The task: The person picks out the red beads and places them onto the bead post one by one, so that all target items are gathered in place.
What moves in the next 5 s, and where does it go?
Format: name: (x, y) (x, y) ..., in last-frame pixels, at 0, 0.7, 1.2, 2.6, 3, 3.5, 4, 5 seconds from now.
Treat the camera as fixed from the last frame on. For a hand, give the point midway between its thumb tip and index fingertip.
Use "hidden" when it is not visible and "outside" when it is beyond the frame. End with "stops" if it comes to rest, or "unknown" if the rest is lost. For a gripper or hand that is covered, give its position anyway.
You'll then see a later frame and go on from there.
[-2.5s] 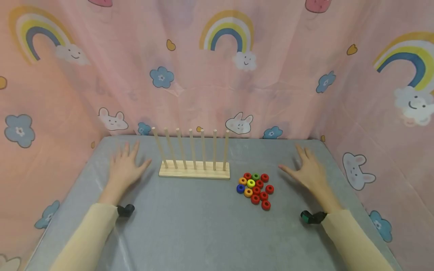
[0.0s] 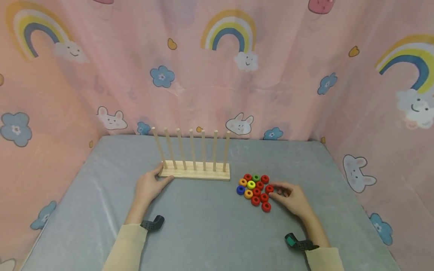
red bead: (269, 189) (271, 183) (264, 171) (244, 147) (240, 140) (236, 133) (233, 130) (229, 131)
right hand: (274, 189) (275, 184) (269, 171) (249, 148) (246, 141) (241, 133) (238, 130) (233, 131)

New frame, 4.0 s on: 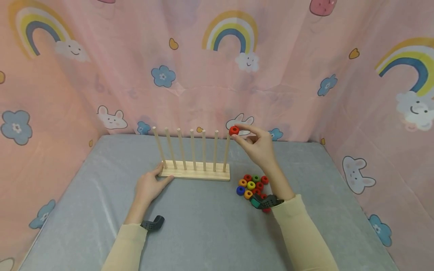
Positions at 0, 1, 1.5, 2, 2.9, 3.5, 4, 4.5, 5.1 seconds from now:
red bead: (234, 130) (229, 131) (229, 133) (229, 134) (224, 171) stops
right hand: (239, 131) (234, 131) (234, 133) (234, 133) (239, 136) (258, 153) (270, 168) (272, 175) (270, 178)

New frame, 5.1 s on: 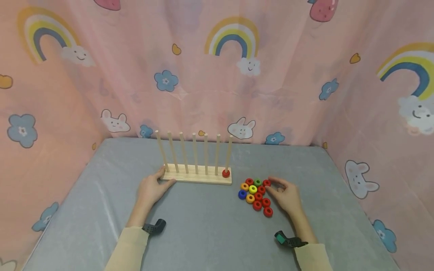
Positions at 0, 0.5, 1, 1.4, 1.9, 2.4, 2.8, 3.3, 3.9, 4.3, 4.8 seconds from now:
red bead: (267, 184) (267, 183) (266, 183) (267, 182) (266, 181) (266, 180) (268, 177) (270, 170) (266, 170) (259, 164) (256, 162)
right hand: (272, 182) (272, 183) (273, 183) (272, 183) (271, 181) (271, 180) (273, 178) (275, 171) (271, 170) (264, 166) (261, 162)

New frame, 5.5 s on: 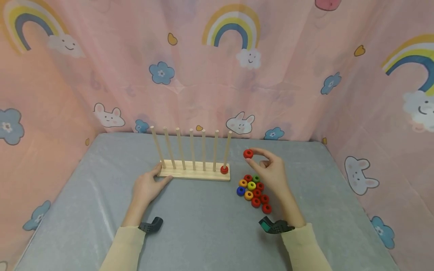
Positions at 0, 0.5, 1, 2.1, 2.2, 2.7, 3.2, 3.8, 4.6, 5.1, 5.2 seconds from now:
red bead: (248, 154) (244, 150) (240, 144) (237, 131) (236, 130) (231, 131) (231, 133) (230, 136) (224, 165) stops
right hand: (253, 154) (250, 150) (245, 144) (241, 132) (241, 131) (236, 131) (236, 133) (236, 136) (236, 137) (237, 139) (238, 140)

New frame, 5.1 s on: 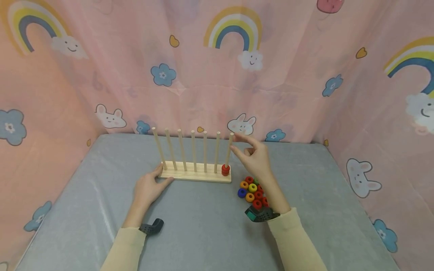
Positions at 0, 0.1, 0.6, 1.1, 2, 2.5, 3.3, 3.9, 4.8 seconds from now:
red bead: (260, 189) (260, 189) (260, 189) (260, 189) (260, 189) (260, 189) (261, 188) (262, 187) (266, 175)
right hand: (238, 141) (240, 142) (258, 157) (268, 171) (268, 187) (267, 188) (267, 189) (266, 187) (271, 176)

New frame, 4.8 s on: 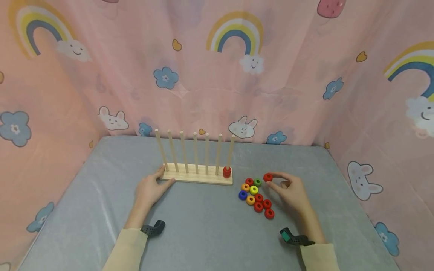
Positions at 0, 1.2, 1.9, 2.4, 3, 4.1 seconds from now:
red bead: (268, 177) (268, 172) (260, 168) (251, 162) (244, 156) (240, 143)
right hand: (273, 178) (274, 174) (265, 170) (256, 163) (249, 157) (245, 144)

